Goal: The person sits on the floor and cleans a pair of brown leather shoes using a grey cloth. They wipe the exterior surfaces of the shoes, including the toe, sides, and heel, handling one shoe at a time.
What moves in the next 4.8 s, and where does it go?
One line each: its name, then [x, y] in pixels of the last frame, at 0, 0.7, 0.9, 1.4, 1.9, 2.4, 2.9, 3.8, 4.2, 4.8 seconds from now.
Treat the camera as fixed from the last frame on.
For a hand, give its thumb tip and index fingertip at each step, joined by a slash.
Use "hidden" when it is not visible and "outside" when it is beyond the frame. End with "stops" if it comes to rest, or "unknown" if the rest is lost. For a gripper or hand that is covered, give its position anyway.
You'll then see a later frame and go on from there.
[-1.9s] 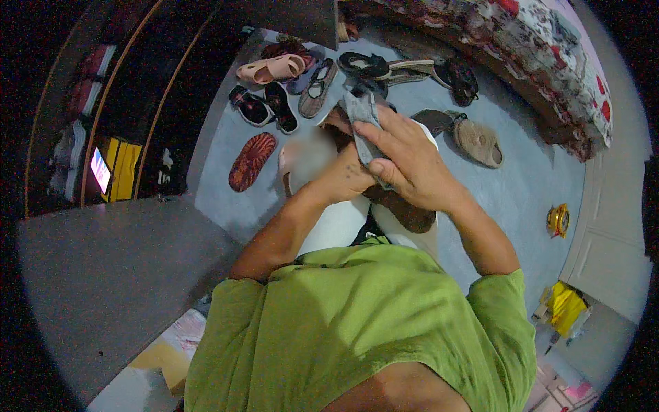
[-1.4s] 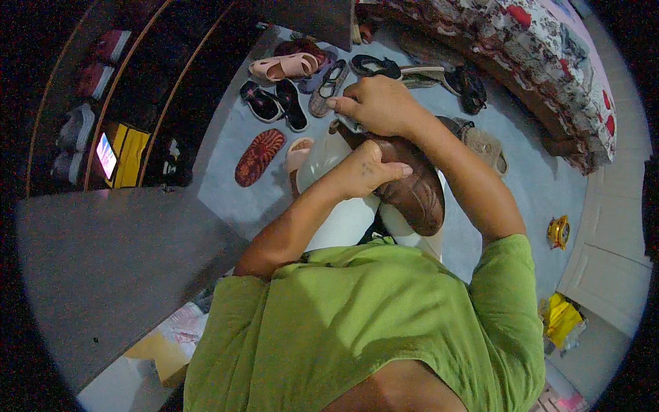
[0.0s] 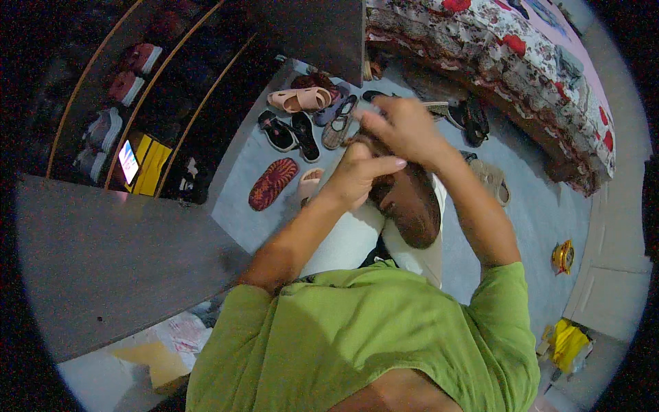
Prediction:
brown leather shoe: [407, 191] [433, 182] [430, 184] [425, 180] [397, 147] [385, 149] [388, 168] [406, 175] [410, 174] [407, 180]
grey cloth: [367, 111] [485, 177] [471, 188] [463, 226] [417, 168] [405, 129] [406, 127] [400, 126] [412, 124] [403, 134]
left hand: [401, 160]/[406, 144] [463, 236]/[460, 225] [448, 247]/[441, 243] [443, 238]/[446, 214] [397, 188]/[406, 180] [404, 197]/[407, 168] [401, 191]/[404, 166] [405, 215]/[403, 201] [410, 217]/[408, 201] [412, 221]/[411, 211]
right hand: [357, 115]/[380, 118] [458, 217]/[479, 178] [460, 219]/[472, 190] [457, 220]/[464, 199] [398, 203]/[412, 172] [388, 161]/[399, 129] [389, 158]/[400, 122] [406, 137]/[407, 126] [413, 132]/[414, 122] [405, 149]/[405, 137]

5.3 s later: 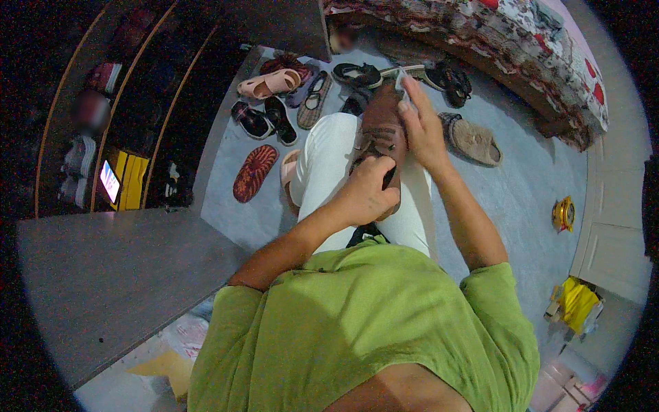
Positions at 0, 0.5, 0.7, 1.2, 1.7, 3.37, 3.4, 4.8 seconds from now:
brown leather shoe: [383, 139] [371, 128] [374, 128] [381, 116] [411, 95] [404, 131] [405, 132] [367, 124]
grey cloth: [402, 87] [389, 102] [382, 78] [420, 95] [370, 117] [420, 83] [419, 84] [379, 99]
left hand: [393, 190]/[388, 172] [386, 177]/[388, 156] [389, 177]/[384, 162] [390, 171]/[388, 152] [402, 182]/[409, 166] [404, 183]/[406, 165] [405, 183]/[405, 165] [378, 161]/[388, 118]
right hand: [402, 105]/[404, 82] [390, 139]/[389, 106] [387, 102]/[384, 76] [423, 111]/[416, 93] [382, 133]/[379, 124] [411, 87]/[419, 84] [415, 87]/[420, 83] [377, 129]/[381, 100]

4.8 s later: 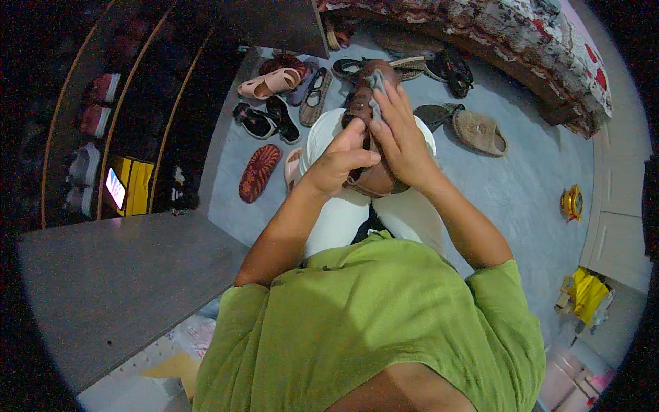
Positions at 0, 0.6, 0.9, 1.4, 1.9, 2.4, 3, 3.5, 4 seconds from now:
brown leather shoe: [366, 118] [372, 130] [364, 128] [364, 139] [376, 102] [403, 112] [379, 106] [384, 111] [396, 158]
grey cloth: [377, 93] [374, 108] [377, 132] [367, 80] [379, 122] [454, 124] [442, 114] [458, 82] [353, 71]
left hand: [377, 155]/[386, 111] [359, 133]/[375, 120] [353, 132]/[376, 121] [362, 130]/[375, 114] [361, 120]/[386, 119] [340, 101]/[349, 92] [351, 95]/[390, 97] [380, 121]/[394, 104] [395, 146]/[395, 113]
right hand: [376, 123]/[379, 93] [395, 137]/[394, 106] [382, 178]/[383, 137] [365, 115]/[372, 83] [376, 197]/[371, 147] [435, 143]/[437, 117] [453, 133]/[445, 115] [498, 89]/[481, 44] [355, 99]/[357, 59]

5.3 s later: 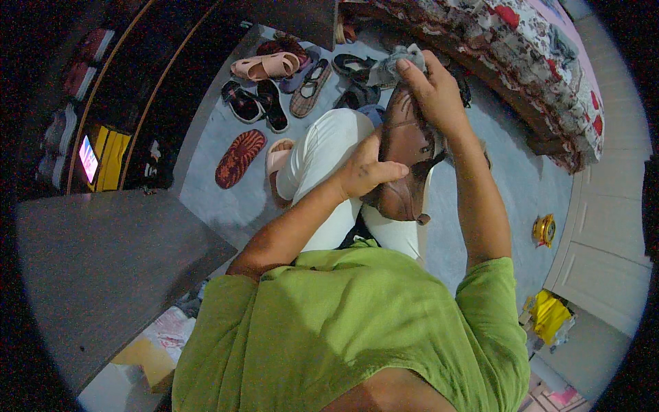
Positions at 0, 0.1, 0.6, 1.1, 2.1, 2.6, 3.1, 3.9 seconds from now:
brown leather shoe: [406, 144] [407, 144] [404, 140] [385, 122] [396, 124] [394, 123] [397, 123] [291, 60]
grey cloth: [396, 65] [404, 63] [433, 81] [469, 124] [406, 167] [407, 172] [421, 174] [410, 150]
left hand: [406, 170]/[409, 130] [405, 170]/[410, 133] [394, 167]/[408, 133] [357, 113]/[396, 112] [394, 136]/[400, 117] [385, 128]/[396, 120] [387, 127]/[399, 115] [259, 50]/[304, 40]
right hand: [401, 64]/[408, 62] [408, 62]/[411, 63] [437, 81]/[418, 87] [460, 144]/[460, 123] [413, 170]/[408, 152] [419, 177]/[409, 152] [432, 194]/[419, 164] [415, 177]/[417, 143]

